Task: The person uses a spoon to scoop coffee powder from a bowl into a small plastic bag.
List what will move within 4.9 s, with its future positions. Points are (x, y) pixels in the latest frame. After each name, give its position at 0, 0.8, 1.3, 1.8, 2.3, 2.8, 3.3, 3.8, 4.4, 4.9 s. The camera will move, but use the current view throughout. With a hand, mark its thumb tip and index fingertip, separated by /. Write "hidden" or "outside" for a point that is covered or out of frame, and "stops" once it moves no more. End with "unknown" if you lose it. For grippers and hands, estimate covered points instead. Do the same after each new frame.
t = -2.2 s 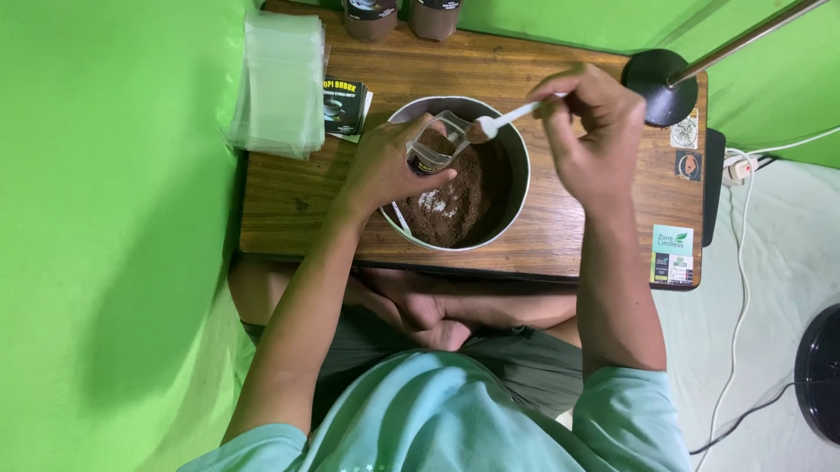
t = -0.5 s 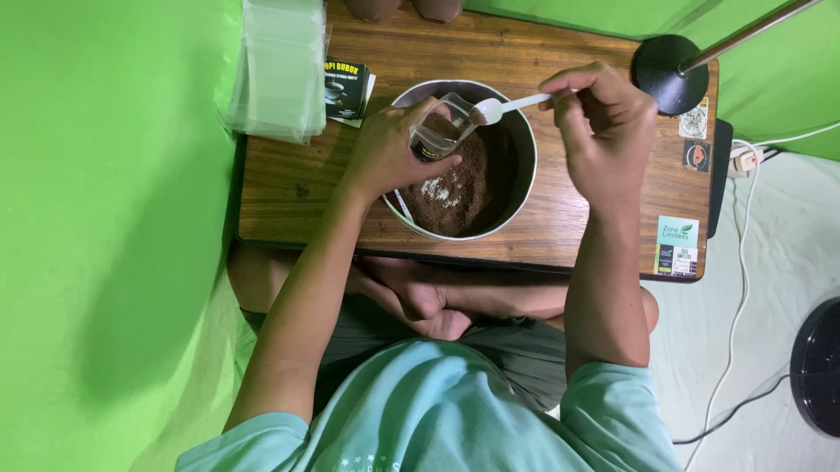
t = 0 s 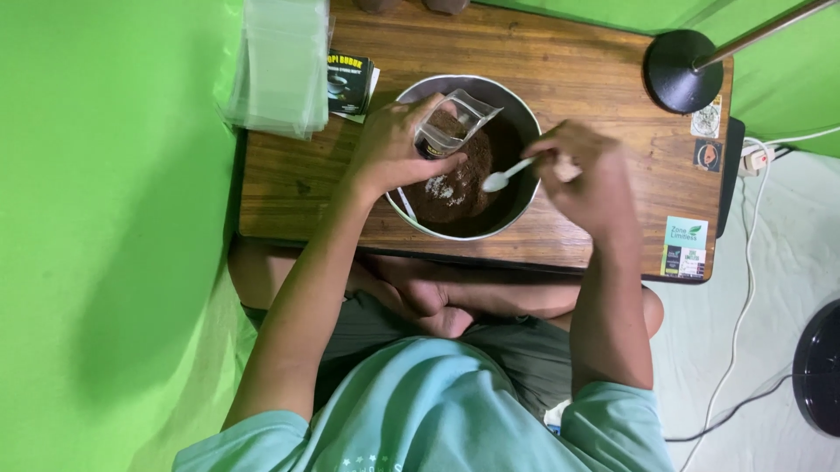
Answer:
white plastic spoon: (511, 172) (523, 158) (480, 100) (466, 109) (467, 108) (517, 169) (471, 178) (464, 159) (454, 172) (488, 150)
small clear plastic bag with black label: (450, 125) (449, 122) (455, 122) (450, 121) (449, 119) (451, 115) (455, 110) (455, 109) (455, 111) (449, 105)
left hand: (470, 156)/(455, 110) (457, 155)/(450, 110) (465, 153)/(459, 94) (466, 151)/(460, 102) (462, 149)/(459, 89) (464, 154)/(452, 106) (469, 151)/(457, 101) (469, 148)/(459, 101) (467, 150)/(458, 100) (468, 146)/(454, 93)
right hand: (542, 159)/(524, 152) (561, 142)/(544, 140) (530, 98)/(507, 93) (503, 91)/(469, 89) (498, 86)/(482, 86) (547, 140)/(528, 140) (493, 157)/(486, 164) (490, 157)/(481, 157) (477, 170)/(477, 169) (524, 142)/(509, 138)

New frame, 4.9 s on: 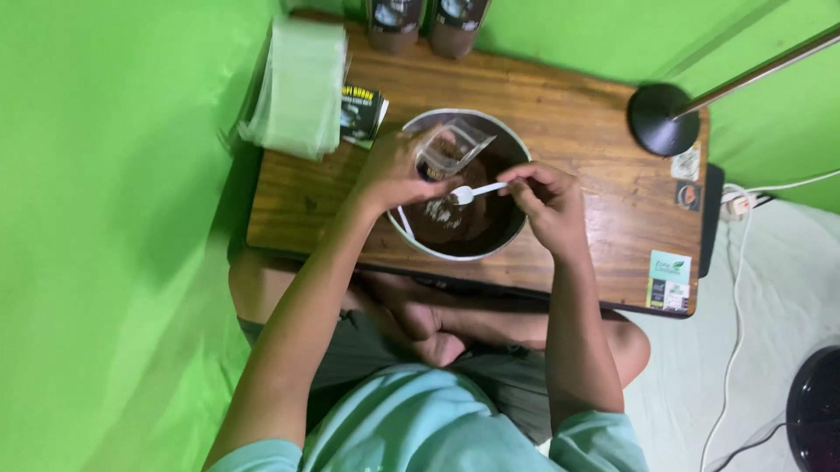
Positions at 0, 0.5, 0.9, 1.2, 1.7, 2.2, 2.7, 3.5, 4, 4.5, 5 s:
white plastic spoon: (482, 190) (485, 144) (465, 161) (463, 158) (467, 159) (465, 148) (467, 163) (543, 161) (460, 227) (494, 212) (511, 197)
small clear plastic bag with black label: (450, 148) (465, 158) (457, 162) (460, 159) (458, 160) (459, 159) (455, 157) (463, 160) stops
left hand: (464, 186)/(455, 138) (467, 191)/(462, 146) (467, 189)/(467, 140) (468, 184)/(465, 129) (466, 183)/(464, 135) (466, 179)/(467, 119) (464, 182)/(464, 135) (462, 190)/(465, 132) (467, 188)/(462, 142) (463, 190)/(462, 140) (465, 188)/(461, 148)
right hand: (514, 186)/(501, 181) (535, 144)/(513, 149) (495, 148)/(492, 156) (505, 143)/(481, 137) (505, 158)/(476, 150) (515, 128)/(489, 128) (511, 130)/(514, 144) (612, 159)/(577, 165) (481, 220)/(477, 220) (517, 208)/(508, 205) (539, 194)/(531, 193)

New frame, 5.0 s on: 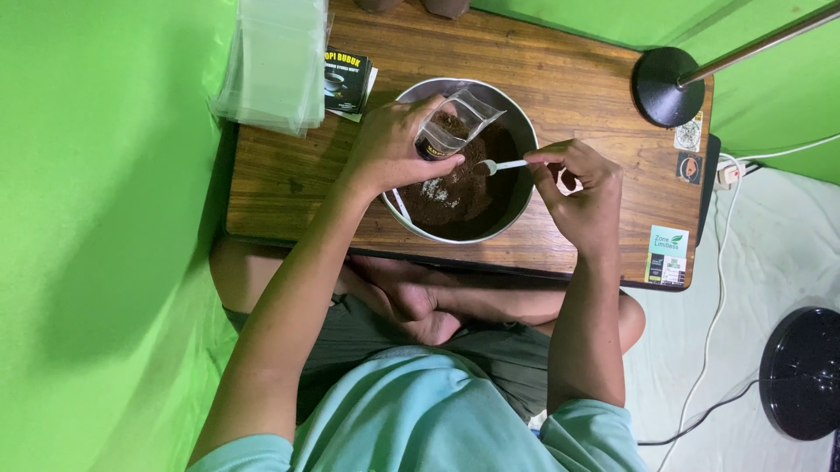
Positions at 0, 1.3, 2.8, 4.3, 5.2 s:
white plastic spoon: (507, 165) (454, 194) (477, 184) (446, 136) (451, 127)
left hand: (456, 157)/(450, 113) (457, 157)/(451, 112) (456, 151)/(451, 111) (459, 155)/(456, 86) (456, 151)/(454, 81)
right hand: (537, 161)/(529, 160) (481, 187)/(472, 186) (510, 183)/(492, 171) (486, 109)/(452, 109) (503, 117)/(483, 108)

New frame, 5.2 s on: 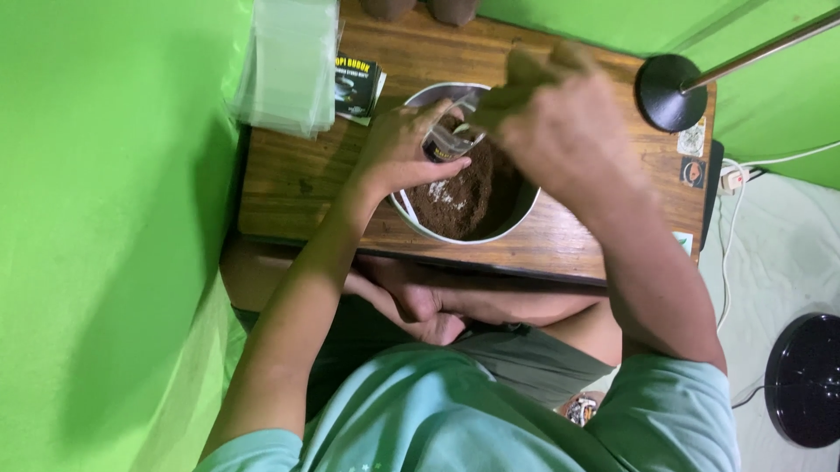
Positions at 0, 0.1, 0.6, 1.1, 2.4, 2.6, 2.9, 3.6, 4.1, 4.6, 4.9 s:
white plastic spoon: (463, 128) (470, 135) (484, 109) (469, 202) (499, 113) (511, 106) (502, 109) (465, 190) (533, 125) (472, 129) (466, 130)
left hand: (465, 154)/(465, 85) (466, 158)/(466, 107) (467, 153)/(465, 89) (466, 154)/(465, 116) (469, 155)/(463, 113) (468, 156)/(464, 115) (465, 157)/(464, 117) (464, 152)/(462, 115) (469, 155)/(463, 115) (465, 156)/(465, 106) (463, 155)/(464, 114)
right hand: (514, 119)/(494, 110) (502, 116)/(479, 101) (520, 103)/(498, 97) (496, 193)/(477, 189) (540, 116)/(520, 102) (554, 107)/(541, 96) (546, 114)/(528, 102) (491, 186)/(476, 179) (574, 115)/(565, 112) (522, 106)/(486, 111) (527, 93)/(478, 97)

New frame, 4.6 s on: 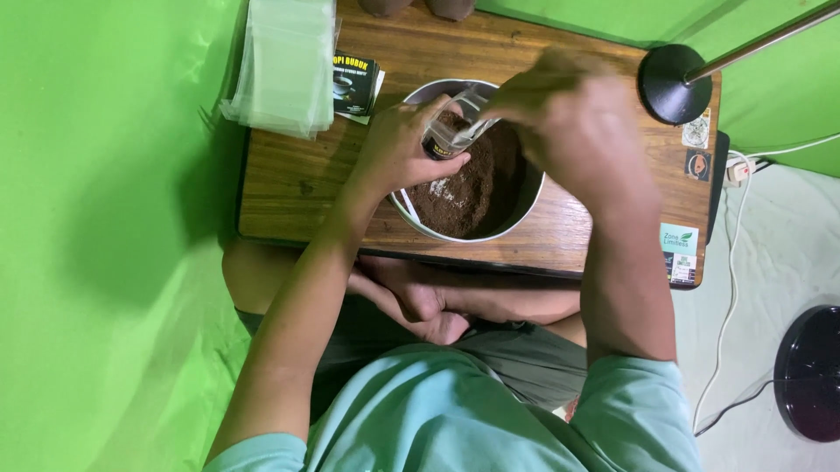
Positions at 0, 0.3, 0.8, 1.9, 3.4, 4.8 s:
white plastic spoon: (472, 127) (466, 129) (457, 128) (461, 111) (466, 106) (452, 130)
right hand: (524, 102)/(486, 109) (528, 88)/(478, 94) (508, 97)/(459, 99) (497, 92)/(500, 104) (501, 108)/(501, 117) (483, 110)/(464, 108)

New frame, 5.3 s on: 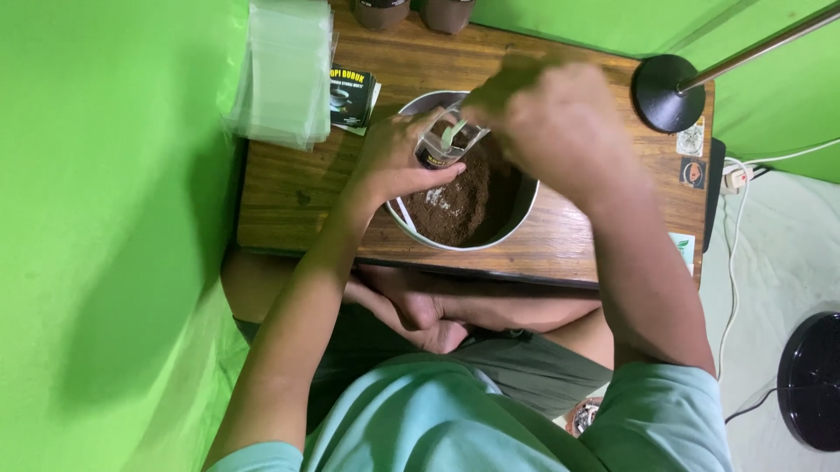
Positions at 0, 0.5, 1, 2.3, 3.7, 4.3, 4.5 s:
white plastic spoon: (454, 128) (440, 128) (446, 134) (455, 117) (496, 193) (455, 196) (455, 208)
left hand: (457, 163)/(458, 117) (459, 163)/(455, 96) (454, 165)/(454, 88) (458, 163)/(456, 98) (457, 168)/(454, 115) (460, 168)/(453, 125) (459, 166)/(453, 126)
right hand: (511, 103)/(479, 103) (486, 100)/(461, 100) (488, 118)/(477, 115) (473, 80)/(491, 87) (519, 189)/(518, 183) (473, 186)/(478, 191) (472, 192)/(478, 197)

